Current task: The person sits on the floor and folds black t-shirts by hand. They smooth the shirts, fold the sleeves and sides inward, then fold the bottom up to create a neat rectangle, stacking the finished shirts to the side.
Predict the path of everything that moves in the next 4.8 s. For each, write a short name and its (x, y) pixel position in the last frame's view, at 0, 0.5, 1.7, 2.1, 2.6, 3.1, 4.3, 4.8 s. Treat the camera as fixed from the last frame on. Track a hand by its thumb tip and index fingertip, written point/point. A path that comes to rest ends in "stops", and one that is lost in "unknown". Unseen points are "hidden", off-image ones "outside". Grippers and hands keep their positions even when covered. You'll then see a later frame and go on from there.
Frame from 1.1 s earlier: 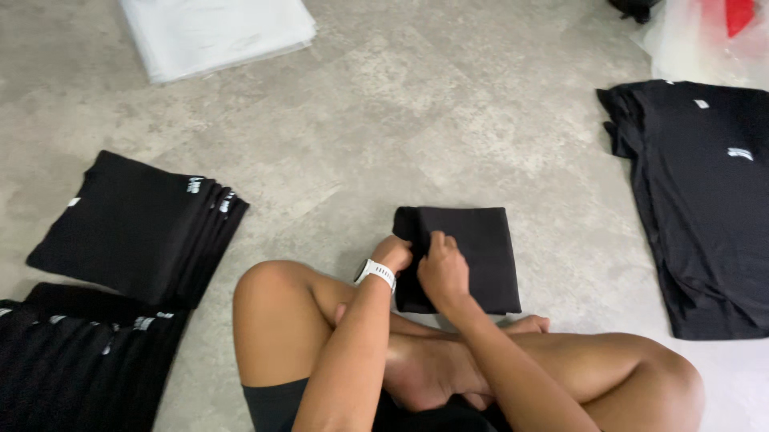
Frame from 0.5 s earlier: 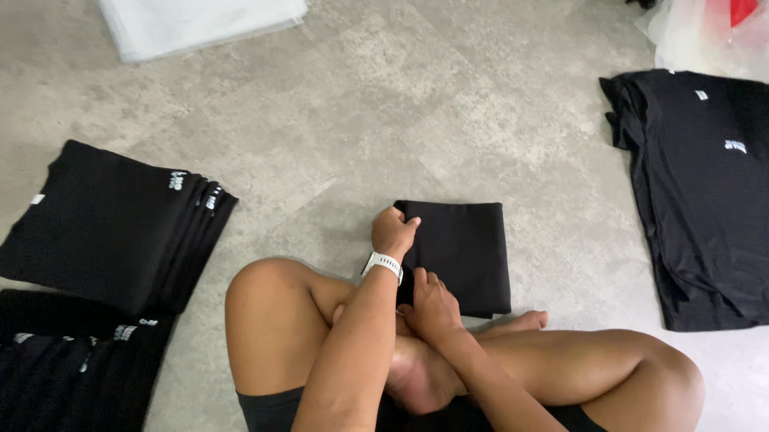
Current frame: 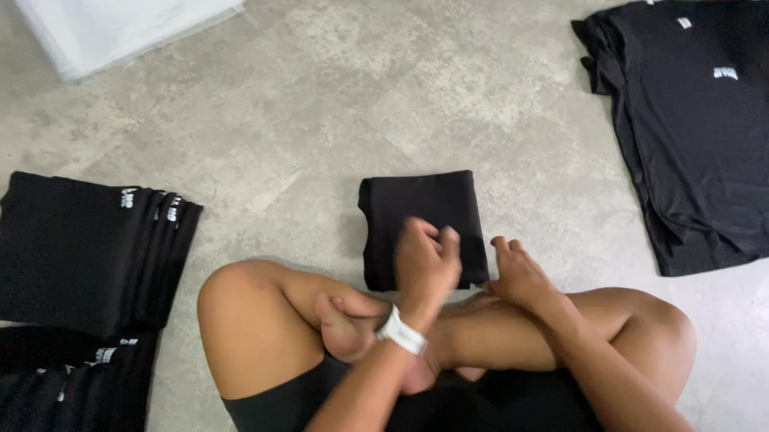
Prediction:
folded black t-shirt: (422, 229) (383, 191) (387, 198) (387, 200) stops
left hand: (441, 229)/(427, 234) (416, 232)/(416, 237) (437, 235)/(438, 235) (409, 198)/(395, 188) (360, 182)/(332, 176) (330, 168)/(334, 176) (371, 171)/(347, 143) (326, 169)/(318, 171)
right hand: (487, 282)/(492, 244) (441, 242)/(442, 208) (433, 246)/(421, 213) (434, 247)/(419, 210) (423, 241)/(407, 214) (412, 250)/(393, 218) (406, 184)/(417, 150) (365, 270)/(370, 237)

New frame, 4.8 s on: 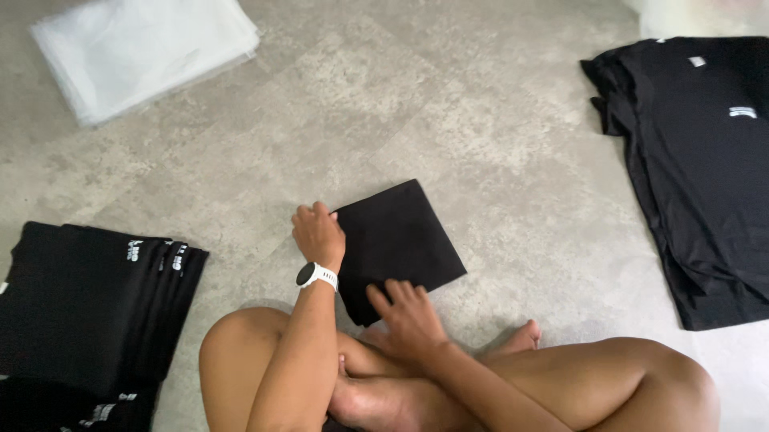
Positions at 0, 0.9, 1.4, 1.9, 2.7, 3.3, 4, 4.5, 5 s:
folded black t-shirt: (392, 250) (439, 255) (442, 254) (438, 258) (446, 260) (441, 261) (448, 269) (411, 252) (34, 307)
left hand: (335, 214)/(327, 216) (384, 230)/(385, 228) (390, 250)/(382, 257) (383, 275)/(384, 278) (403, 266)/(393, 276) (396, 271)/(388, 281) (411, 270)/(393, 285) (341, 264)/(339, 268) outside
right hand: (371, 321)/(377, 287) (502, 244)/(495, 231) (500, 247)/(504, 249) (486, 264)/(499, 272) (505, 262)/(507, 267) (496, 261)/(502, 269) (488, 262)/(499, 274) (445, 226)/(452, 244) (77, 231)/(89, 227)

